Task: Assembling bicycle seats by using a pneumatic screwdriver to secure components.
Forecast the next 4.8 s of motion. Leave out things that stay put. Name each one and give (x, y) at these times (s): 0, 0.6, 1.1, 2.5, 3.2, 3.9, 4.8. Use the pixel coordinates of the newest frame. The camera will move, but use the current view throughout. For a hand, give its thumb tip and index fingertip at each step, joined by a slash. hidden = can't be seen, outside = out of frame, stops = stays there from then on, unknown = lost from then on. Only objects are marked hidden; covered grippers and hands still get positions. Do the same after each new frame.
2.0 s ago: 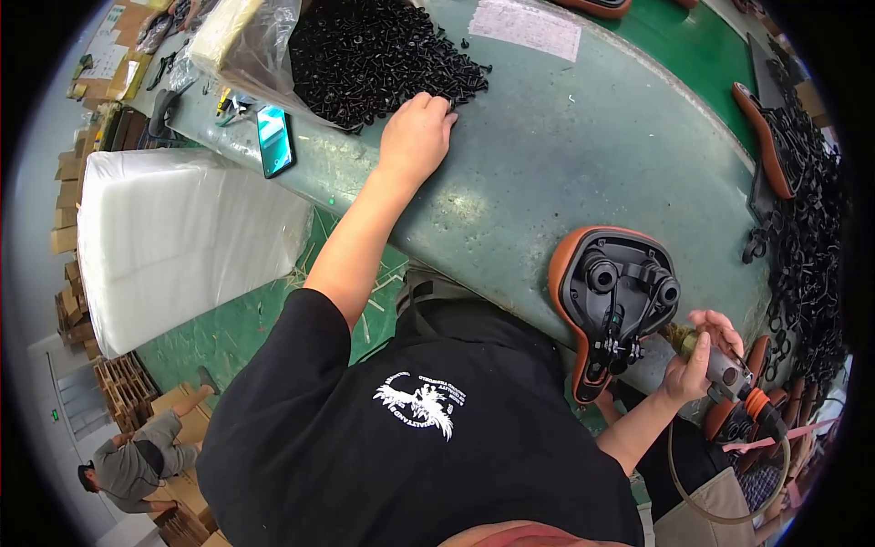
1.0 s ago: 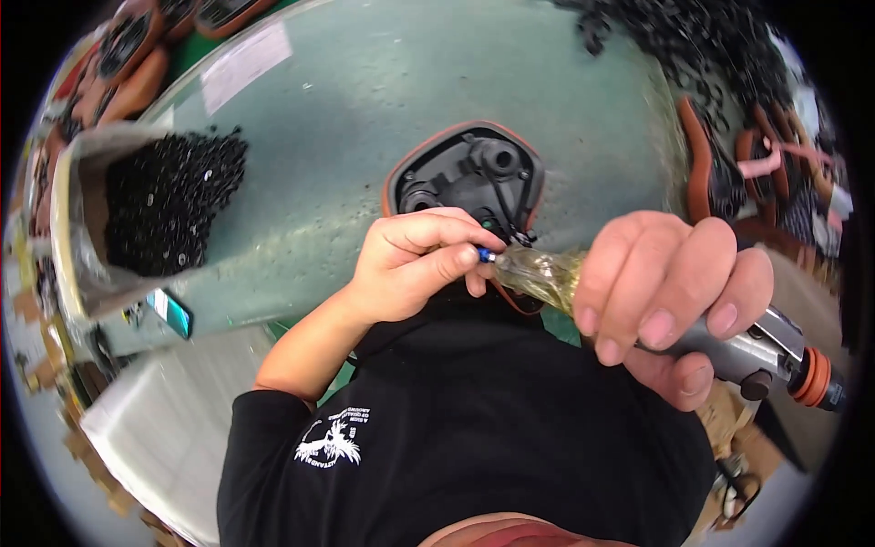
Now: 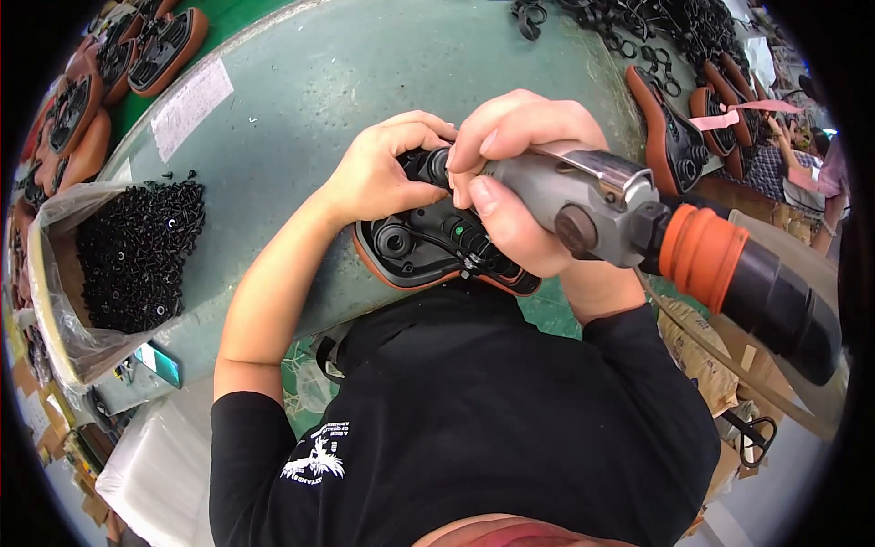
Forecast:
pneumatic screwdriver: (588, 205) (540, 169) (582, 153) (567, 134) (531, 101) (498, 73) outside
brown and black bicycle seat: (431, 235) (422, 244) (426, 222) (179, 12) stops
left hand: (433, 193)/(440, 157) (424, 180)/(433, 147) (415, 190)/(420, 150) (192, 228)/(180, 225) (194, 227)/(183, 223) (194, 232)/(184, 227) (199, 235)/(189, 230)
right hand: (479, 189)/(494, 150) (468, 165)/(485, 125) (538, 144)/(543, 130) (516, 127)/(526, 105) (480, 110)/(489, 81) (458, 85)/(457, 62) outside

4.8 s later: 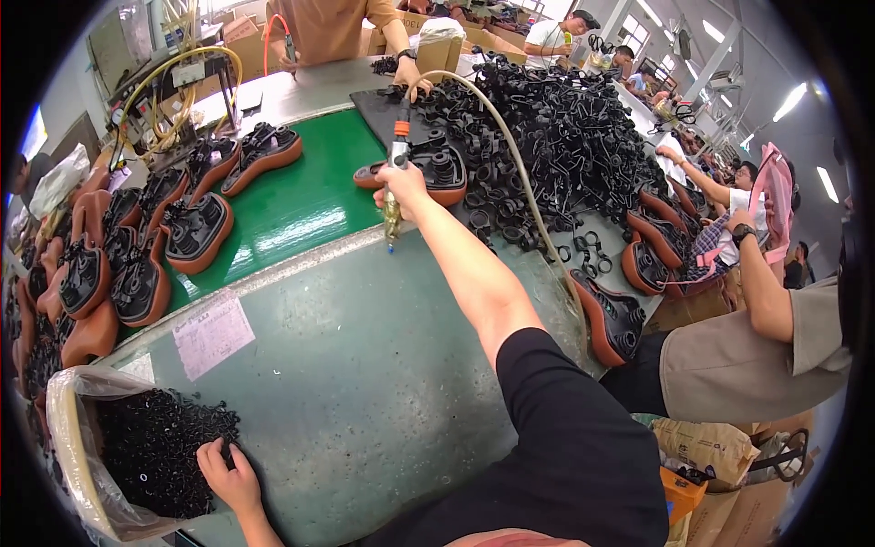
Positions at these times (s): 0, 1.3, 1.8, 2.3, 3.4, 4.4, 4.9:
pneumatic screwdriver: (396, 178) (582, 457) (519, 534) (553, 502) (538, 494) (418, 497) (410, 485)
brown and black bicycle seat: (427, 172) (405, 436) (405, 436) (405, 436) (405, 436) (403, 432) (412, 435)
left hand: (226, 451)/(217, 445) (237, 459)/(231, 448) (387, 510)/(391, 500) (408, 500)/(416, 490) (385, 442)/(351, 417) (385, 436)/(354, 419) (389, 433)/(360, 418)
right hand: (374, 177)/(377, 172) (532, 491)/(528, 465) outside/(505, 521) (534, 530)/(546, 502) (539, 497)/(539, 481) (411, 495)/(413, 473) (398, 478)/(384, 451)

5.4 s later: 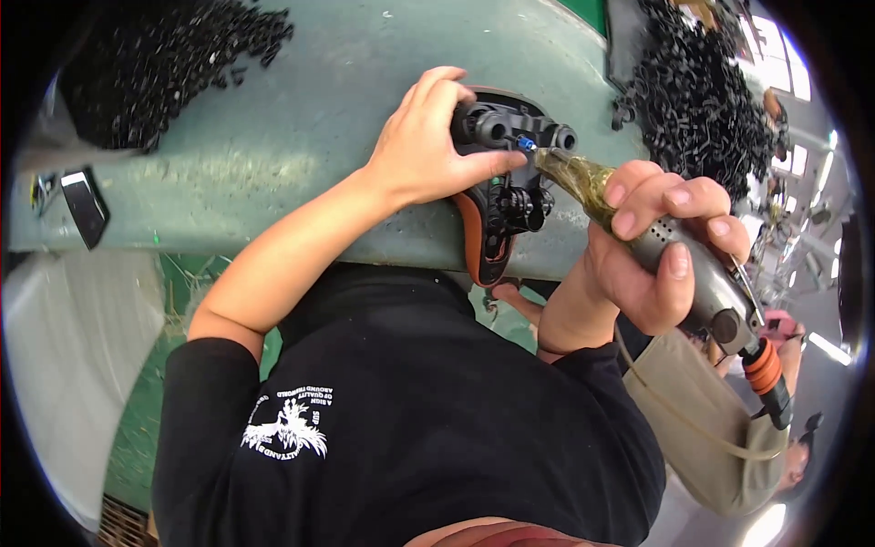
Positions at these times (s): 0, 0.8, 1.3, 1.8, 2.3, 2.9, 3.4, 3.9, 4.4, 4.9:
pneumatic screwdriver: (680, 267) (619, 235) (614, 181) (673, 279) (688, 326) (709, 310) (672, 242) (654, 192) (661, 218) (608, 203)
brown and black bicycle seat: (503, 171) (490, 152) (484, 174) (489, 177) (489, 177) (489, 177) (482, 195) (480, 197) (479, 225) (479, 230)
left hand: (502, 164)/(467, 95) (484, 145)/(472, 115) (482, 152)/(468, 113) (264, 69)/(258, 61) (516, 218)/(531, 206) (517, 183)/(557, 128) (499, 161)/(525, 136) (503, 163)/(514, 133) (501, 189)/(525, 163) (474, 192)/(498, 160)
right hand: (677, 259)/(737, 224) (550, 189)/(591, 155) (540, 161)/(566, 108) (670, 285)/(716, 262) (688, 363)/(736, 338) (706, 314)/(751, 293) (646, 203)/(681, 185) (597, 148)/(630, 137) (637, 204)/(665, 154) (599, 198)/(611, 180)

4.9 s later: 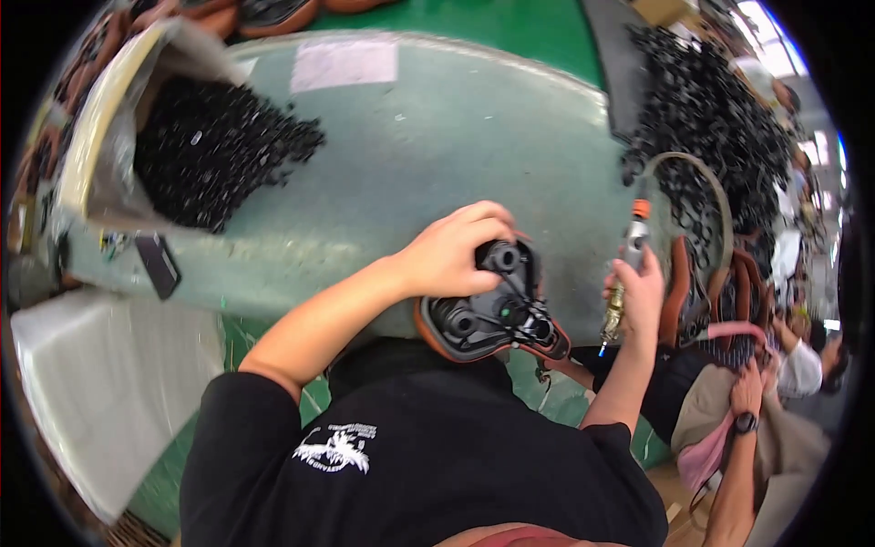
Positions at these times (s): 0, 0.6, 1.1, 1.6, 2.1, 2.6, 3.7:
pneumatic screwdriver: (629, 263) (610, 263) (607, 270) stops
brown and black bicycle seat: (489, 308) (473, 125) outside hidden hidden hidden hidden
black smartphone: (159, 265) (159, 265) (159, 265) (161, 259) (285, 218) (293, 226) (293, 226)
left hand: (489, 274)/(507, 243) (451, 80)/(444, 60) (286, 220)/(272, 199) (187, 272)/(156, 284) (312, 245)/(246, 230) (404, 419)/(406, 408) (321, 397)/(317, 395)
right hand: (616, 260)/(629, 240) (606, 276)/(619, 261) (735, 363)/(762, 327) (761, 426)/(757, 428) (483, 376)/(475, 372) (452, 417)/(448, 404) (470, 408)/(464, 392)

